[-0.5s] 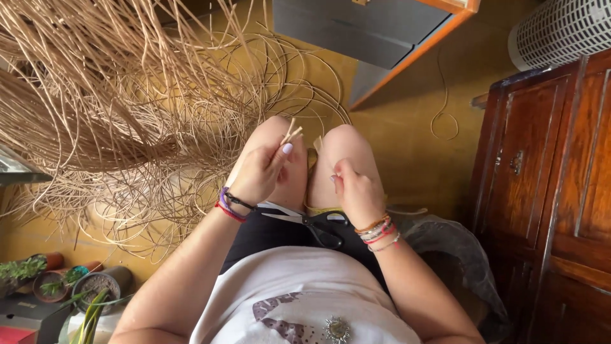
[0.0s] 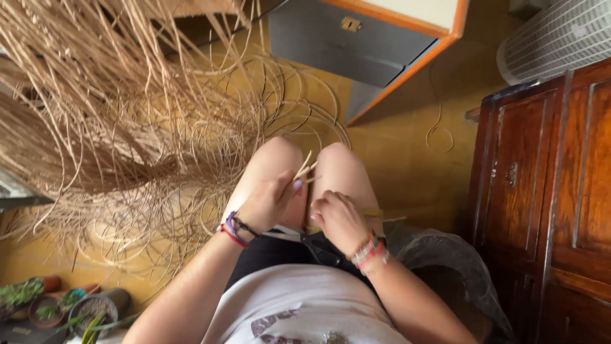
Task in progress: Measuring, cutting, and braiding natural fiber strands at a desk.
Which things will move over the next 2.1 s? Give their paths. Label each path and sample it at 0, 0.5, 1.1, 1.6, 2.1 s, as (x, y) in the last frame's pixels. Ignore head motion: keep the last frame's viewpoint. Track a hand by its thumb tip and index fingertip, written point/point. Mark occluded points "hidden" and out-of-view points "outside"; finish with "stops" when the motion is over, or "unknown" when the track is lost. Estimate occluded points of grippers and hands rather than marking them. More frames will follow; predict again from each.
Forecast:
bundle of tan fiber strands: (305, 174) (321, 219) (344, 136) (384, 146) (351, 213)
left hand: (298, 185)/(296, 186) (303, 229)/(313, 220) (230, 159)/(228, 152) (353, 209)/(349, 199) (343, 207)/(351, 196)
right hand: (312, 216)/(320, 214) (340, 212)/(341, 201) (471, 181)/(458, 193) (377, 209)/(366, 202) (365, 229)/(376, 232)

